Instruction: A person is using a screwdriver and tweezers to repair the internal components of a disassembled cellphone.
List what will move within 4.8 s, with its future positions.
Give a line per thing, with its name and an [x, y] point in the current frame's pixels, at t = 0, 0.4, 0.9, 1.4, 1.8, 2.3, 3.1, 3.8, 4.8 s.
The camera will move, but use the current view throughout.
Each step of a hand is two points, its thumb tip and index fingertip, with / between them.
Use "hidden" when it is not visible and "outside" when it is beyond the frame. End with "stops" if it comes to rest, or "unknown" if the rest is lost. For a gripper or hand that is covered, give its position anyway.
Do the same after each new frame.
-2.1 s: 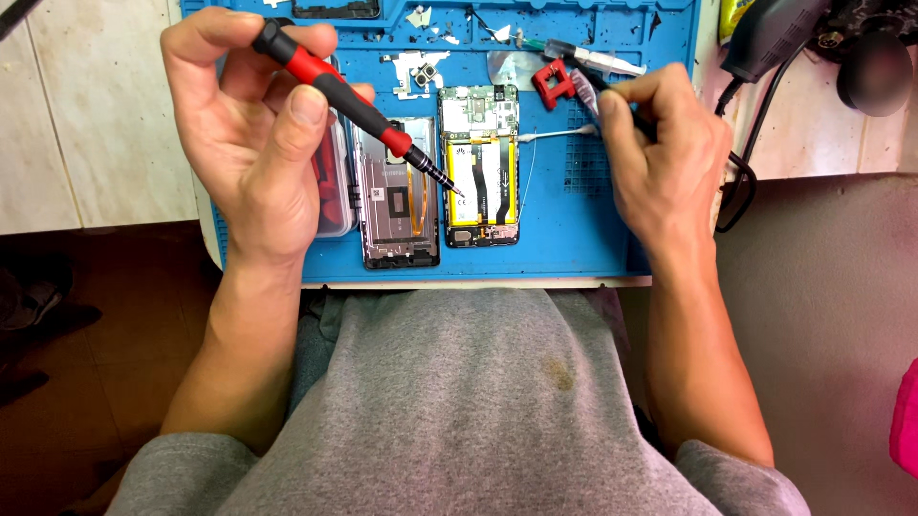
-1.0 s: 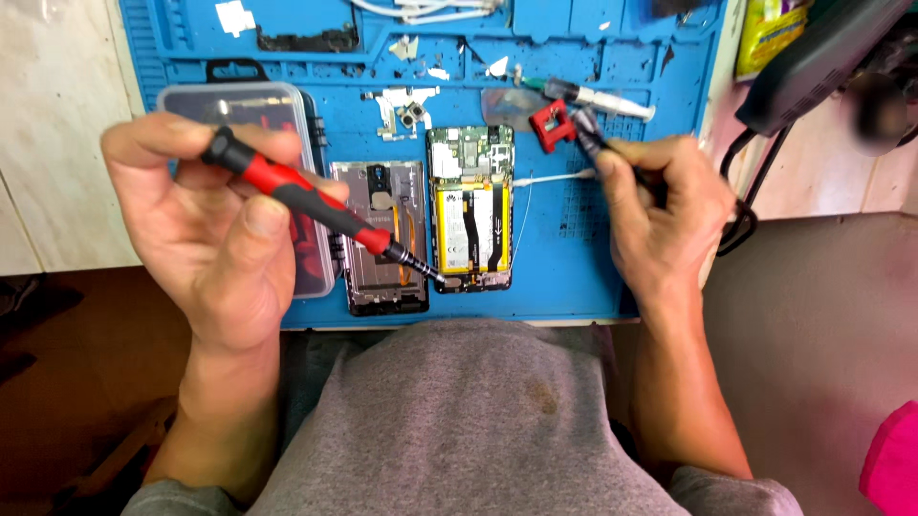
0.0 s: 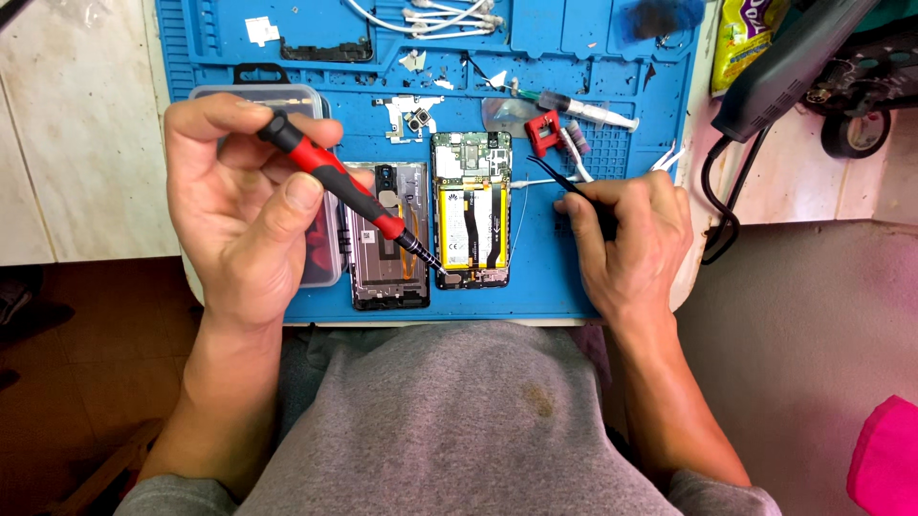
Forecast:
red and black screwdriver: [347, 188] [353, 192] [351, 195] [349, 200] [350, 203] stops
black curved tweezers: [575, 191] [573, 195] [570, 187] [580, 188] [576, 189] [576, 191] [587, 193] [596, 169] [604, 167]
left hand: [310, 180]/[258, 127] [313, 186]/[263, 129] [313, 183]/[263, 131] [311, 188]/[263, 133] [314, 191]/[265, 136] [314, 190]/[264, 139] [317, 194]/[267, 142] [319, 195]/[268, 143] [325, 196]/[275, 142]
right hand: [571, 193]/[581, 196] [568, 198]/[584, 200] [563, 191]/[578, 192] [571, 185]/[590, 193] [560, 183]/[582, 193] [560, 183]/[579, 196] [572, 189]/[586, 198] [583, 158]/[598, 170] [607, 168]/[611, 173]

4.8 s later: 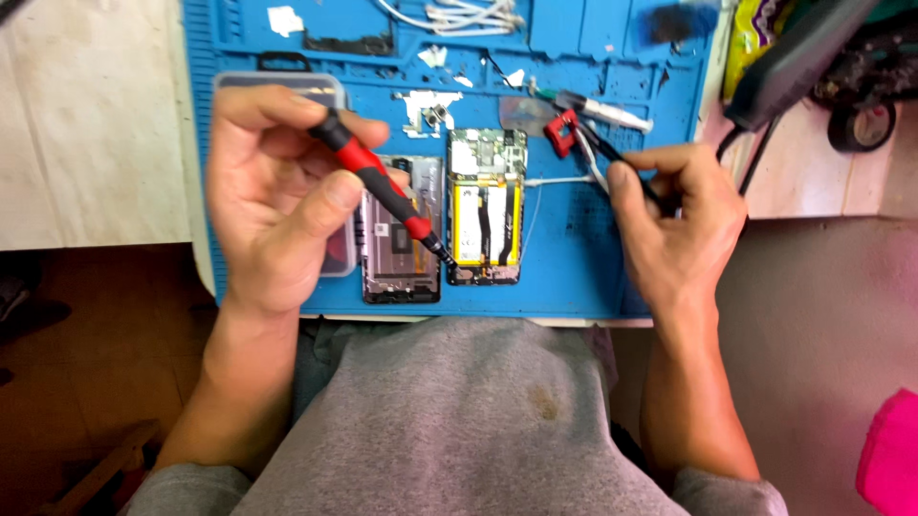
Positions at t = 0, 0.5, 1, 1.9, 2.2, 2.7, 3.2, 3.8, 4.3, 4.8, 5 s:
red and black screwdriver: [384, 191] [390, 196] [395, 204] [568, 237] [657, 216] [658, 244] [642, 260] [620, 258] [621, 262] [619, 247] [615, 246]
black curved tweezers: [620, 166] [586, 209] [554, 224] [550, 218] stops
left hand: [355, 178]/[310, 122] [362, 182]/[325, 128] [368, 189]/[335, 125] [558, 273]/[548, 210] [492, 229]/[476, 184] [463, 197]/[443, 173] [466, 201]/[450, 178] [460, 200]/[449, 179] [473, 220]/[467, 187] [462, 217]/[454, 186] [463, 217]/[456, 185]
right hand: [623, 167]/[628, 171] [590, 216]/[615, 243] [537, 232]/[561, 246] [540, 239]/[566, 235] [611, 217]/[634, 208] [657, 237]/[708, 206] [638, 268]/[687, 239] [607, 252]/[657, 241] [609, 254]/[648, 244] [621, 236]/[655, 237] [614, 244]/[639, 220]

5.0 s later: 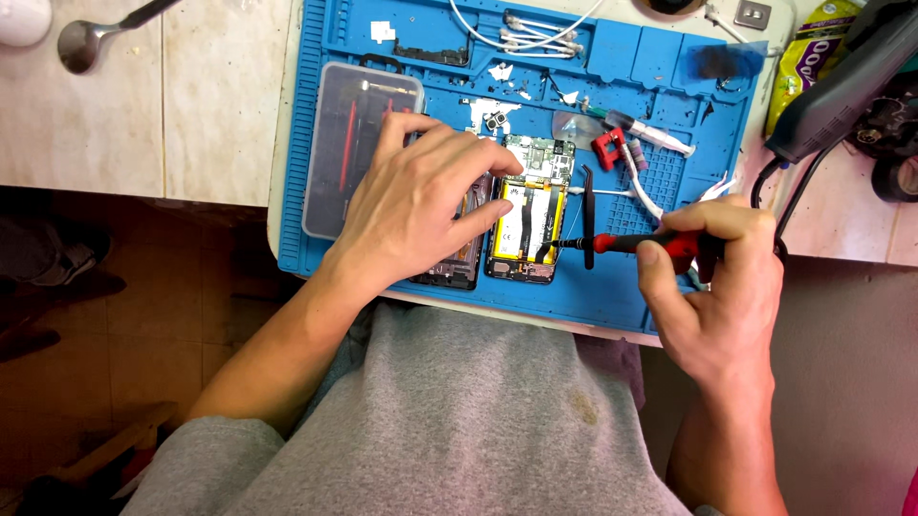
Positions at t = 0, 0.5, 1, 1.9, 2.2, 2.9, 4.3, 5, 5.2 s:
red and black screwdriver: [653, 247] [656, 225] [653, 228] [660, 235] [648, 251] [639, 250] [610, 273] [615, 269] [616, 264]
right hand: [652, 246]/[678, 222] [666, 235]/[769, 224] [661, 236]/[768, 245] [673, 238]/[765, 234] [658, 251]/[748, 244] [644, 252]/[726, 248] [590, 290]/[655, 285] [622, 287]/[666, 278] [611, 277]/[675, 270]

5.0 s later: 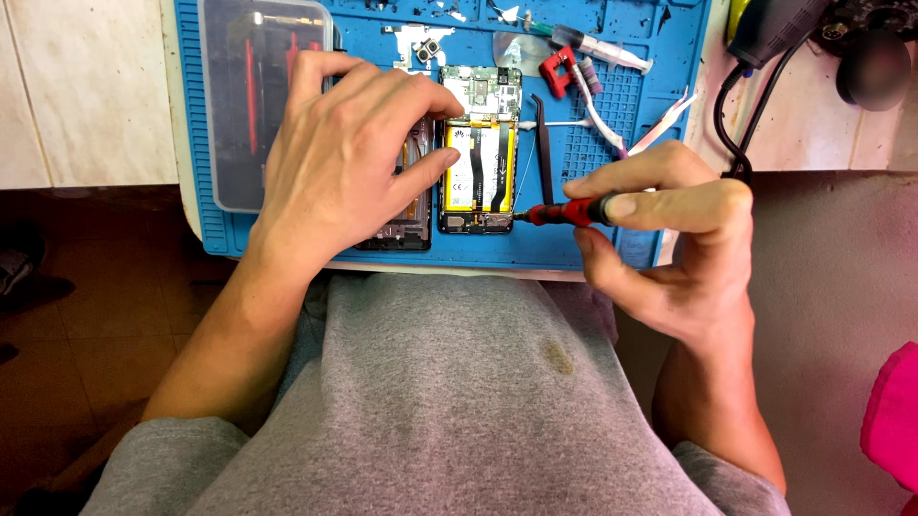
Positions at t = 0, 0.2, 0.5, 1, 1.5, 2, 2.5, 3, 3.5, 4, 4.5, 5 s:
red and black screwdriver: [571, 212] [572, 207] [572, 207] [543, 217] [538, 218] hidden hidden hidden hidden hidden hidden [542, 214]
left hand: [460, 151]/[448, 114] [459, 152]/[445, 114] [461, 152]/[446, 114] [556, 216]/[582, 186] [565, 226]/[576, 200] [554, 223]/[591, 222] [541, 223]/[588, 227] [550, 250]/[586, 235] [524, 220]/[587, 223] [517, 217]/[579, 216] [521, 207]/[573, 205] [515, 199]/[563, 195]
right hand: [581, 231]/[626, 216] [568, 221]/[635, 205] [564, 219]/[626, 209] [611, 311]/[593, 220] [636, 304]/[598, 199] [661, 237]/[637, 150] [620, 192]/[590, 201] [539, 230]/[565, 223] [544, 234]/[540, 220] [524, 242]/[569, 208] [539, 233]/[534, 211] [520, 245]/[531, 187]

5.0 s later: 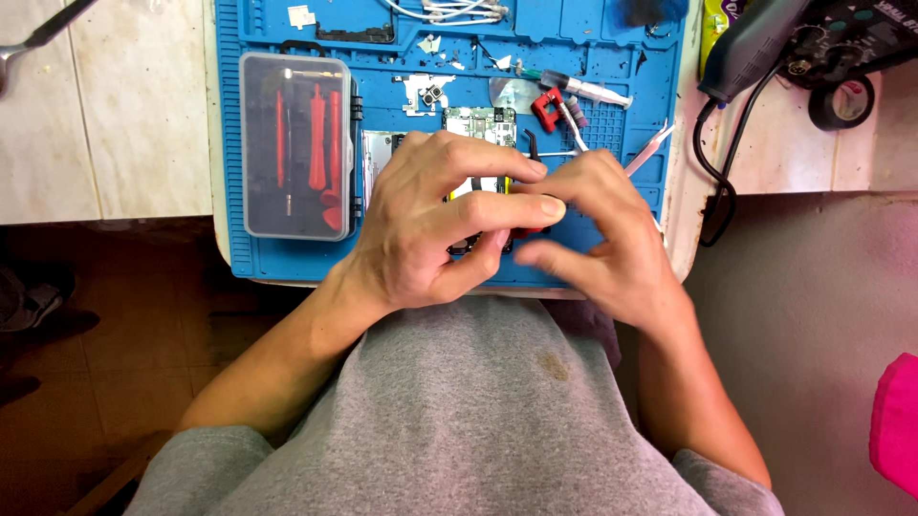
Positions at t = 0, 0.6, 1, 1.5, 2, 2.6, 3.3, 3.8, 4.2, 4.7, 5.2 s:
red and black screwdriver: [532, 226] [527, 233] [528, 220] [520, 232] [530, 222] [488, 193] [505, 203] stops
left hand: [506, 213]/[547, 207] [494, 196]/[549, 212] [484, 190]/[548, 196] [510, 210]/[547, 208] [535, 214]/[549, 199] [489, 203]/[464, 160] [510, 213]/[496, 183] stops
right hand: [515, 256]/[523, 204] [517, 238]/[527, 224] [535, 231]/[554, 201] [520, 242]/[535, 208] [533, 232]/[554, 184] [573, 190]/[582, 159] [570, 188]/[570, 174] stops

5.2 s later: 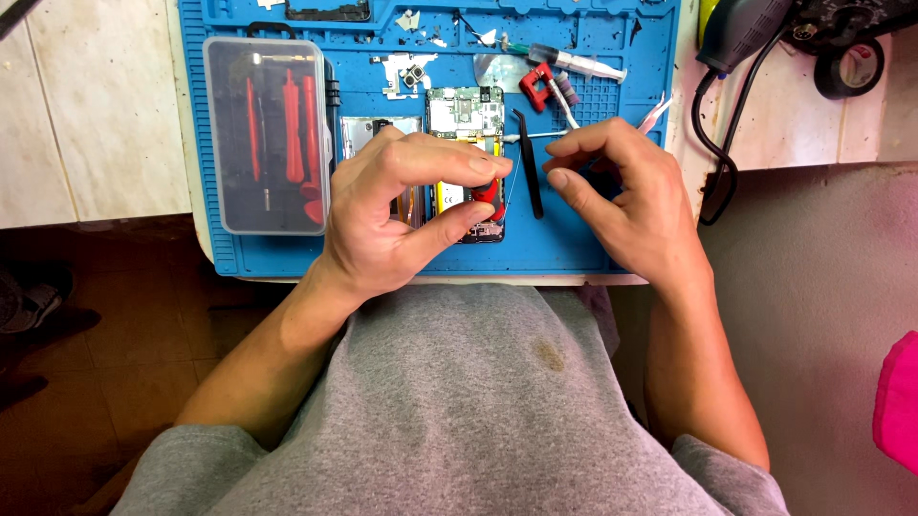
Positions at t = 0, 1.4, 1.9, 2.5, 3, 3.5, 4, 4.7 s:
red and black screwdriver: [486, 192] [528, 210] [516, 207] [508, 206] [490, 192] [476, 182] stops
left hand: [495, 202]/[476, 175] [528, 207]/[531, 196] [522, 207]/[514, 192] [523, 215]/[507, 188] [502, 216]/[459, 152] [486, 198]/[444, 142] [484, 196]/[439, 144] [490, 200]/[446, 152]

